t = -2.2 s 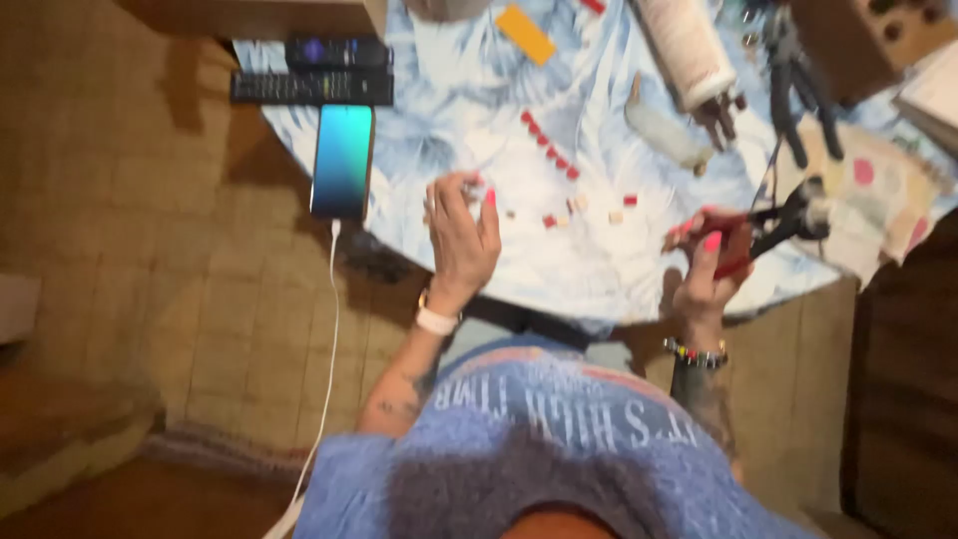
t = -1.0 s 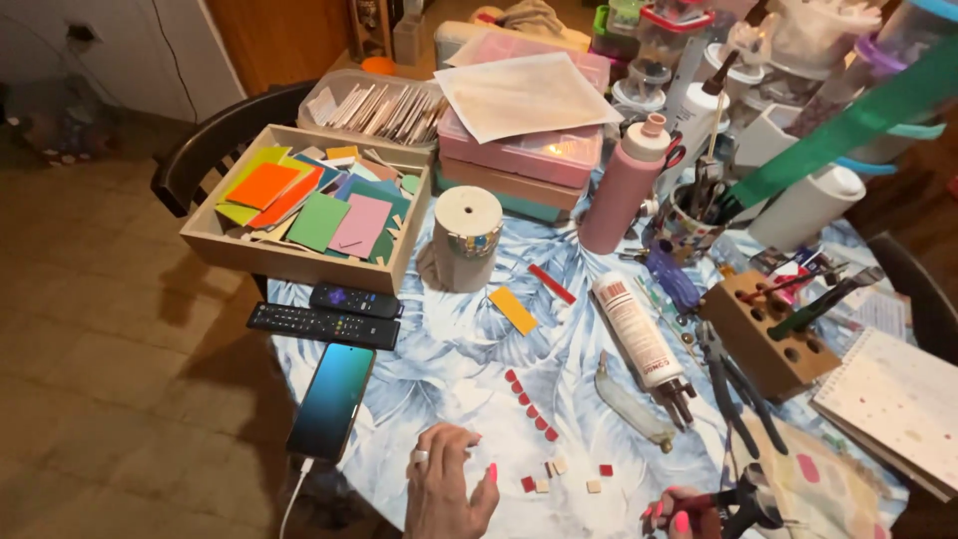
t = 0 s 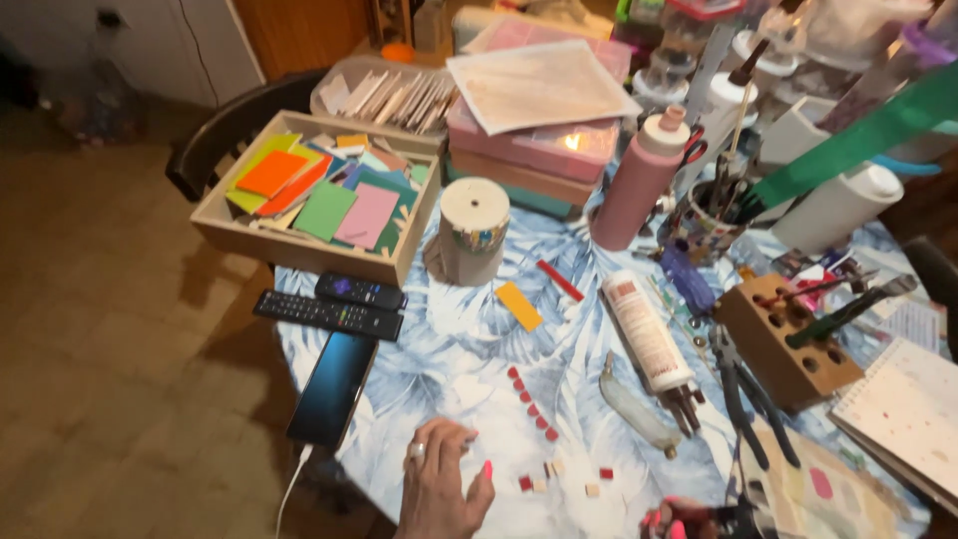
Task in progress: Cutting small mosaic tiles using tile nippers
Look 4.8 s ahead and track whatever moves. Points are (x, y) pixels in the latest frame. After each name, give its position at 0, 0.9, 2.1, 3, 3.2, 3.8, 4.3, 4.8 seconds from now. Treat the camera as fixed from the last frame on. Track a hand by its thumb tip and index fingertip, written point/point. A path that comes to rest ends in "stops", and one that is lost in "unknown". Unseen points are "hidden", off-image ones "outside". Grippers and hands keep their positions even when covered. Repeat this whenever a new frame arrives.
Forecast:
red-handled tile nippers: (730, 523) (734, 525) (696, 523) (709, 533) (715, 533) (702, 534) (678, 536) outside
small red mosaic tile: (525, 482) (525, 482) (525, 482) (525, 482) (525, 482) (528, 493) (546, 502) (552, 509)
left hand: (481, 469)/(471, 435) (519, 522)/(512, 483) (510, 513)/(500, 475) (477, 483)/(478, 462) (478, 479)/(482, 457) (532, 506)/(529, 495) (543, 514)/(545, 491) (549, 519)/(551, 500)
right hand: (699, 523)/(674, 498) (689, 530)/(684, 510) (660, 534)/(667, 506) outside/(657, 517) outside/(657, 513) outside/(657, 515) outside/(614, 532) outside

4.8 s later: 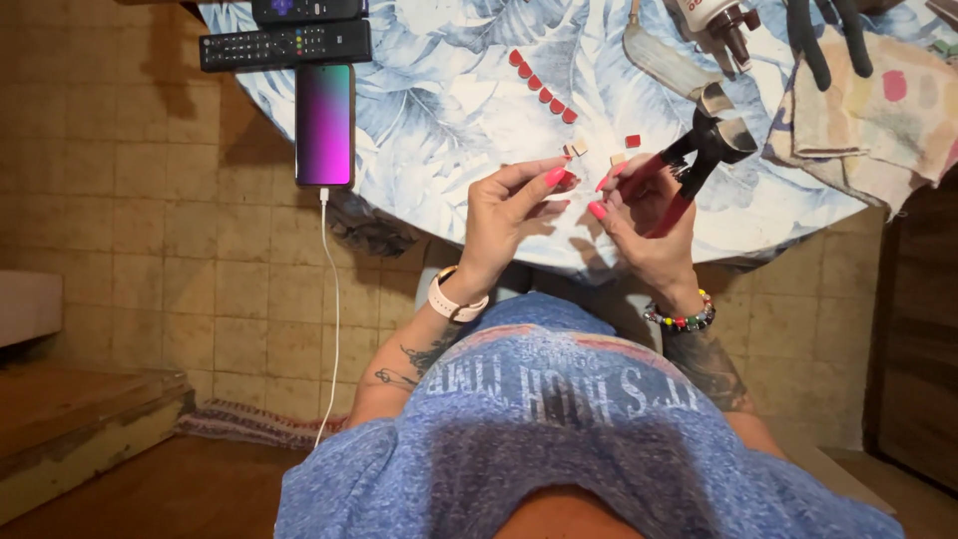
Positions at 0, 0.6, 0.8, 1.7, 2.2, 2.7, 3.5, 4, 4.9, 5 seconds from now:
red-handled tile nippers: (695, 156) (669, 188) (677, 200) (674, 205) (632, 209) (630, 212) (638, 217) (647, 221) (700, 251) (701, 250)
small red mosaic tile: (569, 178) (584, 205) (585, 205) (564, 187) (578, 178) (583, 179) (593, 183) (598, 188) hidden hidden
left hand: (558, 170)/(561, 158) (572, 202)/(562, 179) (570, 203)/(561, 179) (558, 189)/(566, 214) (565, 168)/(567, 198) (570, 178)/(572, 195) (583, 184)/(579, 200) (588, 189)/(589, 204) (661, 215)/(655, 226) (662, 216)/(656, 226)
right hand: (590, 203)/(618, 176) (584, 210)/(602, 189) (581, 215)/(612, 189) (634, 222)/(636, 212) (648, 257)/(650, 213) (641, 261)/(643, 213) (658, 267)/(652, 218) (670, 269)/(666, 214) (712, 302)/(713, 249) (712, 302)/(714, 247)

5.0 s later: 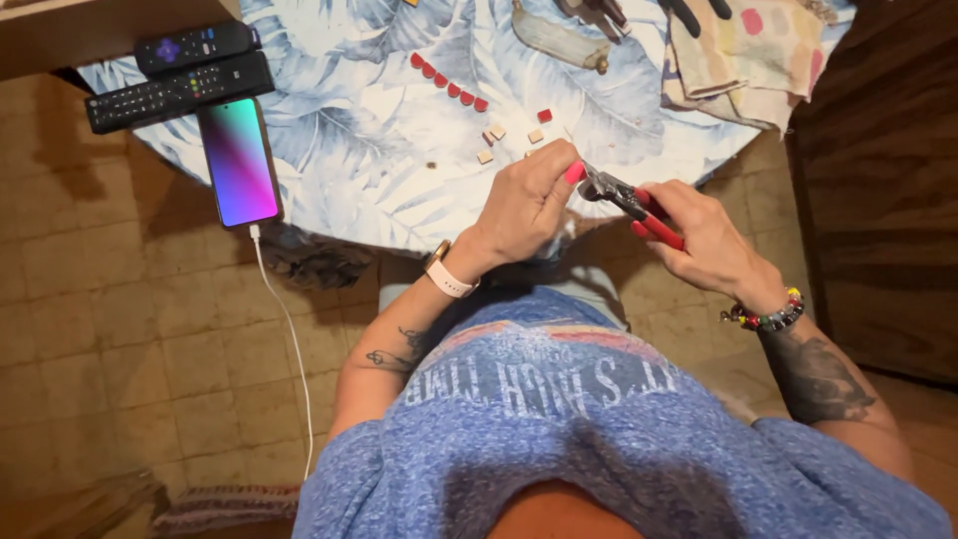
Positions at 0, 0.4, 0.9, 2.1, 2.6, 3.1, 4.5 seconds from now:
left hand: (576, 170)/(575, 182) (570, 170)/(567, 184) (569, 173)/(571, 187) (562, 176)/(572, 185) (566, 177)/(570, 191) (565, 178)/(567, 189) (564, 194)/(539, 199)
right hand: (647, 246)/(636, 195) (639, 244)/(629, 195) (641, 248)/(627, 201) (642, 252)/(626, 207) (639, 248)/(631, 217) (636, 250)/(622, 202) (646, 240)/(630, 210)

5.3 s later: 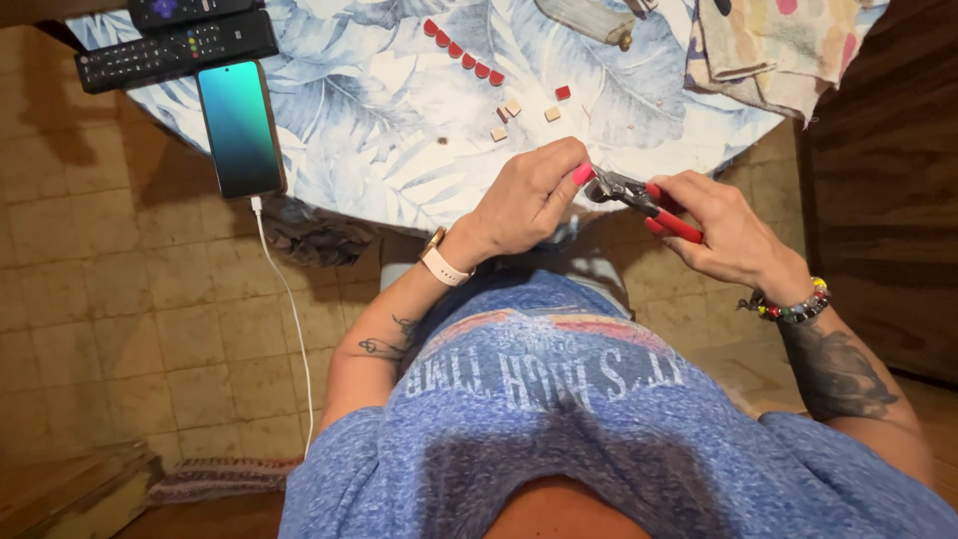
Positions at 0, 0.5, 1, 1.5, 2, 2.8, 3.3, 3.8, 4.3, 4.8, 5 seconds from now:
left hand: (584, 170)/(575, 183) (592, 173)/(596, 185) (592, 177)/(599, 181) (584, 175)/(587, 181) (588, 173)/(589, 184) (609, 165)/(606, 177) (597, 162)/(594, 175) (590, 161)/(596, 171) (578, 166)/(596, 165) (577, 168)/(589, 169) (577, 170)/(588, 173)
right hand: (658, 228)/(649, 194) (665, 236)/(659, 210) (664, 241)/(649, 195) (655, 239)/(645, 198) (657, 239)/(648, 196) (666, 237)/(658, 192) (654, 235)/(647, 192) (652, 232)/(643, 191) (644, 233)/(636, 190) stops

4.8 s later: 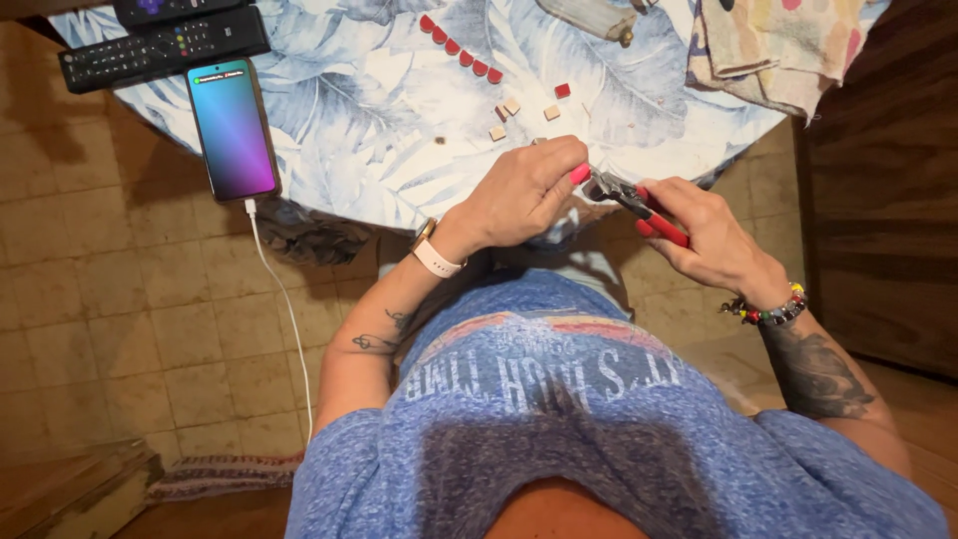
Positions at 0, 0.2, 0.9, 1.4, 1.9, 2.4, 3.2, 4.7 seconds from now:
red-handled tile nippers: (630, 199) (629, 199) (635, 203) (635, 204) (632, 206) (633, 209) (660, 81) (638, 97)
left hand: (580, 171)/(592, 171) (579, 173)/(590, 175) (585, 172)/(594, 180) (586, 180)/(589, 186) (585, 182)/(594, 188) (586, 185)/(598, 190) (424, 118)/(433, 105) (444, 124)/(438, 97)
right hand: (644, 238)/(635, 193) (647, 242)/(636, 195) (652, 239)/(640, 201) (654, 239)/(638, 193) (649, 239)/(637, 198) (648, 232)/(644, 217) (612, 128)/(608, 103) (598, 143)/(603, 114)

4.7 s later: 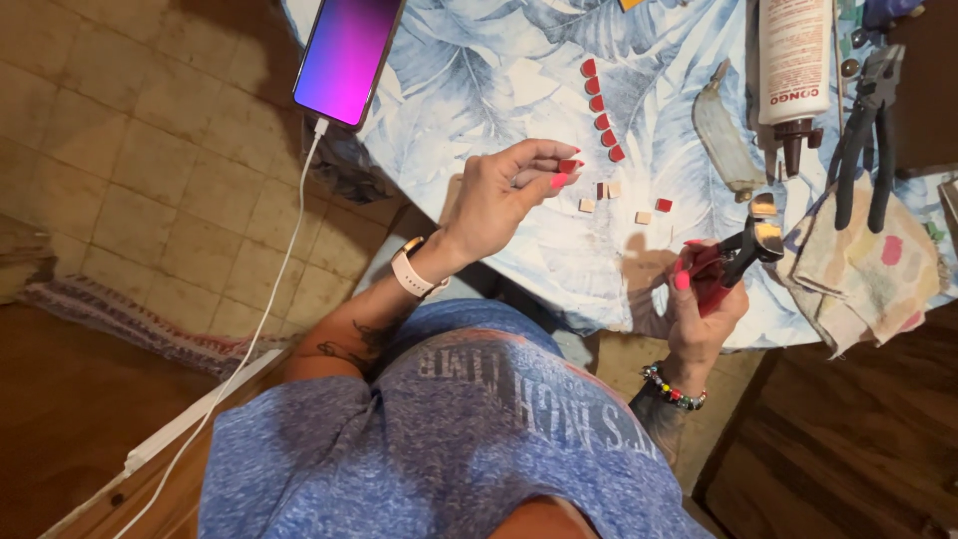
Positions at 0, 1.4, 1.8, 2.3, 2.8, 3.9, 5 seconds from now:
red-handled tile nippers: (733, 258) (765, 251) (772, 243) (761, 239) (758, 237) (737, 284) (697, 275)
small red mosaic tile: (567, 166) (590, 32) (585, 39) (586, 48) (583, 56) stops
small red mosaic tile with beige back: (587, 205) (587, 205) (587, 205) (587, 205) (587, 205) (598, 244) (604, 264)
left hand: (559, 177)/(571, 149) (597, 24)/(611, 7) (587, 10)/(608, 7) (582, 11)/(609, 12) unknown
right hand: (673, 272)/(691, 248) (715, 260)/(717, 242) (715, 258)/(716, 240) (704, 252)/(709, 237) (702, 254)/(707, 240) (654, 288)/(668, 280) (610, 278)/(650, 262)

